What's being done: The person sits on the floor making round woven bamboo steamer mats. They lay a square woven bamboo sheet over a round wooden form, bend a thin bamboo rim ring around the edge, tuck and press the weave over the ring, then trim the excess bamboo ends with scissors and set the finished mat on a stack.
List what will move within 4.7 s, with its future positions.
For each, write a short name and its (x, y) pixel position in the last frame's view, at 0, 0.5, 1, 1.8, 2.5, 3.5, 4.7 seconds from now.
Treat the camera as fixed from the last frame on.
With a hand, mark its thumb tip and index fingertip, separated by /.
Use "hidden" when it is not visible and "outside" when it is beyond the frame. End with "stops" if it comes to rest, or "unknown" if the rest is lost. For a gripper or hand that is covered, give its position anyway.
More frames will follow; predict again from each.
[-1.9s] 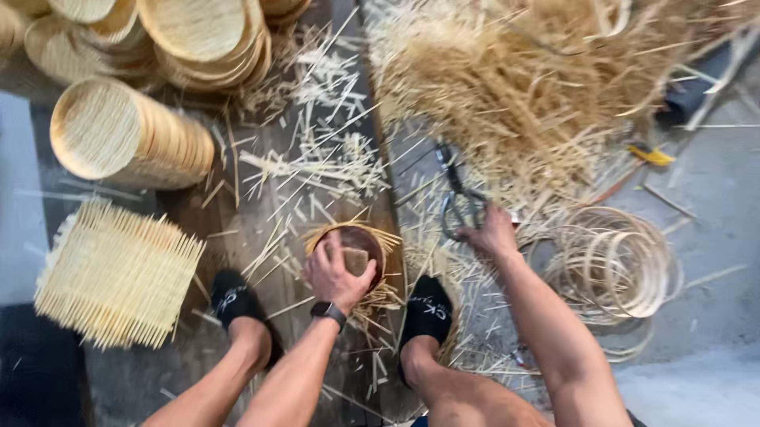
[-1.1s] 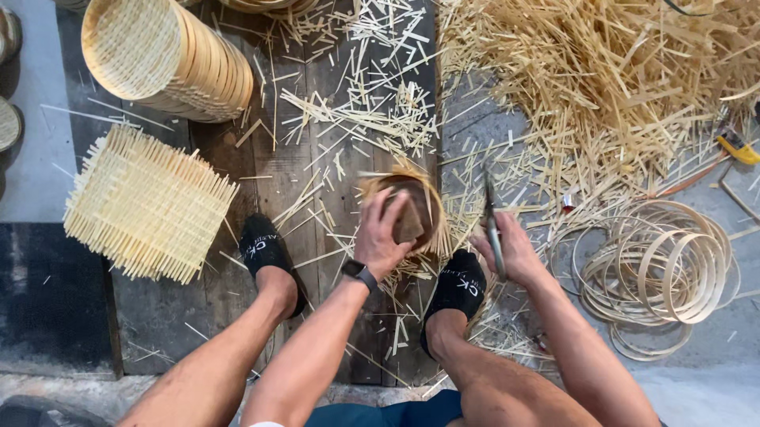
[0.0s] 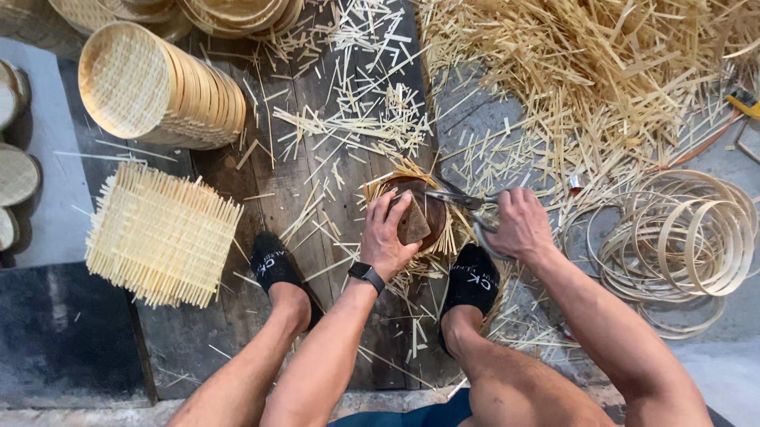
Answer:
large metal scissors: (473, 204) (476, 200) (477, 211) (466, 195) (477, 219) (476, 198) (468, 199)
left hand: (416, 244)/(408, 195) (434, 236)/(407, 192) (439, 230)/(406, 192) (426, 236)/(392, 189) (437, 226)/(386, 199) (424, 245)/(425, 198) (412, 253)/(423, 197)
right hand: (479, 220)/(506, 202) (480, 219)/(505, 204) (481, 226)/(509, 223) (480, 210)/(504, 188) (486, 240)/(508, 234) (484, 212)/(509, 196) (482, 206)/(500, 193)

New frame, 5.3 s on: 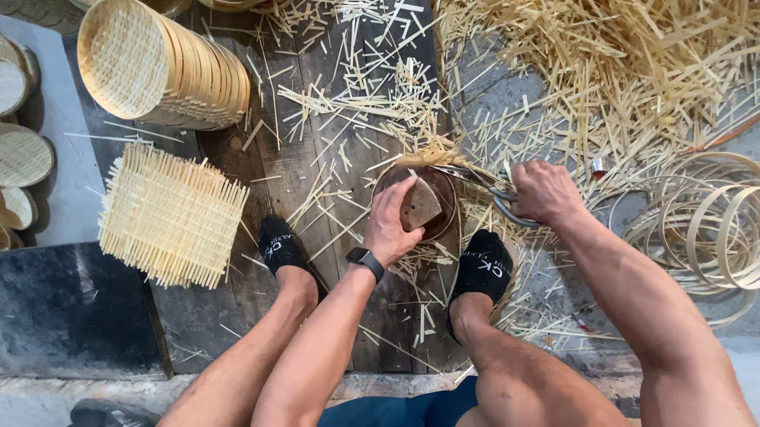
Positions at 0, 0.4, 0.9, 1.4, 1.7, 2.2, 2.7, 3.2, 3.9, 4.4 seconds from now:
large metal scissors: (494, 187) (493, 183) (500, 180) (533, 152) (544, 153) stops
round wooden form with block handle: (417, 203) (415, 203) (418, 204) (422, 208) (426, 218) (435, 218) (432, 217) (422, 204) (446, 216) (463, 229)
round woven bamboo mat with rim: (417, 202) (413, 200) (417, 201) (421, 204) (427, 210) (437, 213) (433, 213) (423, 203) (396, 198) (372, 190)
left hand: (421, 231)/(413, 179) (425, 231)/(414, 182) (427, 235)/(435, 193) (423, 200)/(400, 164) (402, 172)/(396, 179) (417, 172)/(412, 179) (400, 213)/(399, 210) (406, 230)/(410, 227) (366, 182)/(376, 180) (409, 220)/(408, 200)
right hand: (507, 195)/(524, 180) (504, 192)/(523, 179) (505, 187)/(529, 177) (519, 179)/(545, 182) (520, 201)/(539, 190) (464, 199)/(470, 198) (466, 211)/(465, 210) (456, 222)/(451, 226) (464, 219)/(457, 199) (488, 230)/(474, 229)

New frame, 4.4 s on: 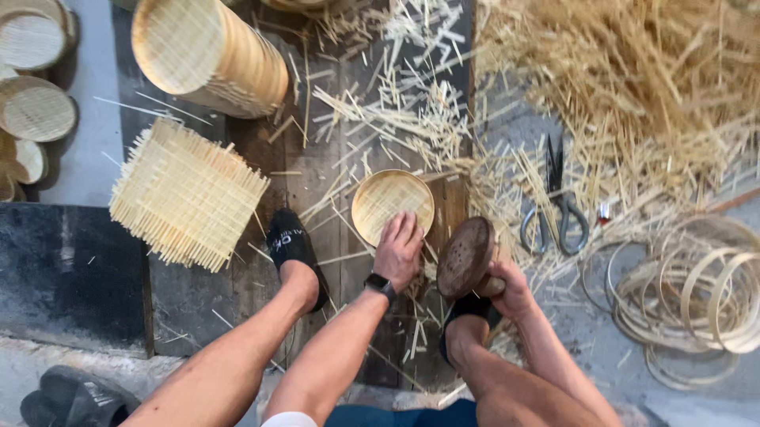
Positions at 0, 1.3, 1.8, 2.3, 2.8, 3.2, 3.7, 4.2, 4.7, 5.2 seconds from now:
round wooden form with block handle: (468, 259) (473, 247) (424, 206) (426, 205) hidden hidden hidden hidden hidden hidden
round woven bamboo mat with rim: (392, 208) (171, 42) stops
woven bamboo sheet: (188, 195) (188, 195) (188, 195) (198, 172) (415, 207) (419, 217) stops
thin bamboo rim ring: hidden hidden hidden hidden hidden hidden hidden (555, 249) (473, 267) (465, 295)
left hand: (419, 242)/(422, 223) (259, 83)/(231, 55) (381, 196)/(372, 177) (243, 184)/(237, 189) (418, 268)/(421, 251) (379, 220)/(373, 209) (331, 213)/(311, 194) (440, 205)/(444, 174) (416, 207)/(438, 207) (399, 168)/(415, 228)
right hand: (493, 264)/(479, 261) (498, 249)/(481, 250) (451, 213)/(448, 211) (488, 220)/(479, 223) (463, 214)/(466, 201) (457, 225)/(459, 213) (705, 287)/(747, 296) (613, 316)/(613, 305) (475, 246)/(481, 205) (417, 231)/(423, 228)

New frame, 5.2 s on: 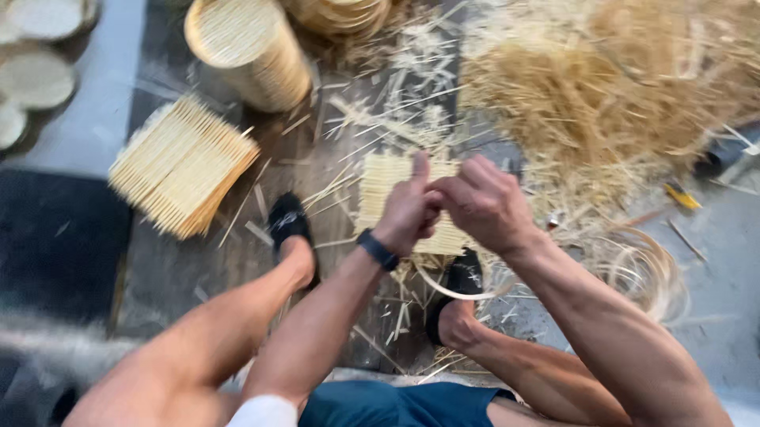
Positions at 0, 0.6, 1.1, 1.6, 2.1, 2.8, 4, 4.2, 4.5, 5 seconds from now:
woven bamboo sheet: (410, 204) (410, 204) (410, 204) (410, 204) (410, 204) (410, 204) (425, 218) (413, 231) (406, 233) (426, 221)
thin bamboo rim ring: (465, 247) (427, 210) (427, 217) (418, 202) (410, 213) (416, 209) (416, 230) (407, 235) (402, 234) hidden
left hand: (420, 152)/(426, 200) (389, 151)/(402, 172) (406, 168)/(392, 187) (384, 189)/(383, 180) (376, 206)/(372, 199) (382, 202)/(377, 196) (408, 188)/(407, 188) (403, 191)/(399, 193) (397, 191)/(392, 196) (410, 244)/(419, 242)
right hand: (435, 193)/(441, 190) (481, 156)/(459, 171) (469, 174)/(483, 203) (458, 202)/(463, 194) (446, 211)/(450, 205) (450, 208)/(457, 203) (406, 233)/(410, 206) (416, 192)/(413, 190) (416, 192)/(415, 196) (544, 243)/(542, 243)

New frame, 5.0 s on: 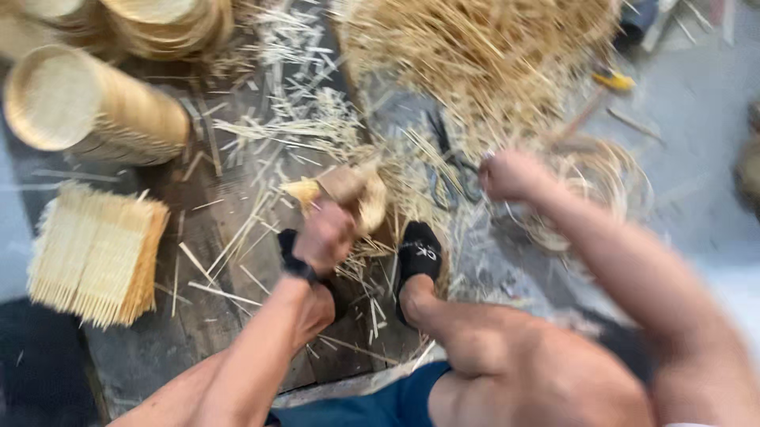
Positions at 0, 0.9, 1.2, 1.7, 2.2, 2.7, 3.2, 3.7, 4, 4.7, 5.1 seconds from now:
large metal scissors: (450, 164) (448, 185) (392, 206) (411, 202) (401, 186) (413, 187) (417, 190) (403, 183) (408, 184) (397, 183) (394, 182)
round wooden form with block handle: (342, 190) (345, 198) (343, 199) (353, 200) (361, 208) (358, 210) (357, 209) (348, 205) (351, 206) stops
woven bamboo sheet: (351, 204) (342, 191) (340, 193) (351, 195) (357, 202) (355, 206) (354, 206) (344, 203) (349, 203) stops
left hand: (346, 233)/(352, 229) (359, 220)/(350, 175) (358, 218)/(331, 179) (371, 220)/(344, 180) (365, 228)/(352, 185) (353, 235)/(348, 187) (356, 236)/(340, 186) (365, 219)/(326, 188) (353, 226)/(340, 186) (371, 222)/(340, 183) (365, 229)/(343, 183)
right hand: (481, 178)/(482, 177) (443, 204)/(441, 216) (379, 216)/(389, 232) (425, 224)/(444, 199) (421, 196)/(435, 177) (424, 190)/(434, 181) (428, 190)/(442, 179) (414, 190)/(435, 169) (429, 183)/(437, 173) (419, 192)/(431, 174) (413, 192)/(427, 170)

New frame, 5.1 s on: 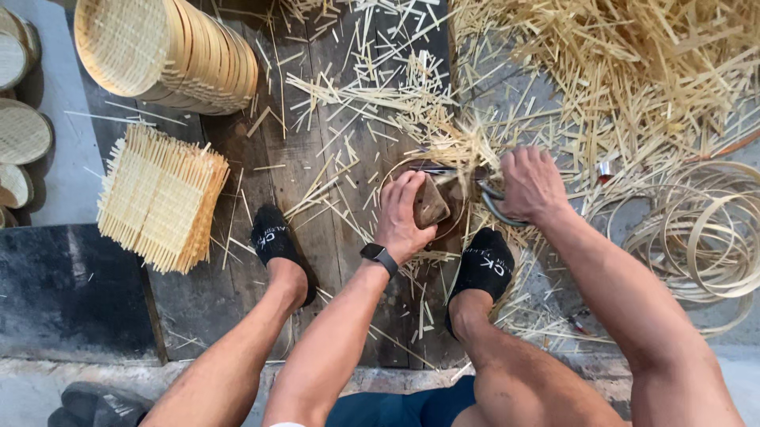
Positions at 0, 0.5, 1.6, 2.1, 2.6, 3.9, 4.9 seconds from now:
large metal scissors: (477, 178) (478, 176) (544, 164) (550, 180) stops
round wooden form with block handle: (425, 200) (422, 202) (421, 197) (437, 219) (433, 213) (449, 216) (459, 237)
woven bamboo sheet: (424, 198) (422, 200) (420, 195) (438, 214) (433, 211) (435, 197) (396, 183)
left hand: (433, 228)/(421, 173) (424, 233)/(437, 183) (408, 174)/(379, 154) (425, 178)/(420, 173) (394, 200)/(386, 193) (432, 205)/(425, 188) (378, 226)/(391, 213)
right hand: (495, 191)/(519, 168) (503, 182)/(517, 162) (525, 199)/(571, 194) (469, 197)/(468, 188) (469, 213)/(474, 207) (432, 224)/(455, 198) (484, 245)/(473, 213)

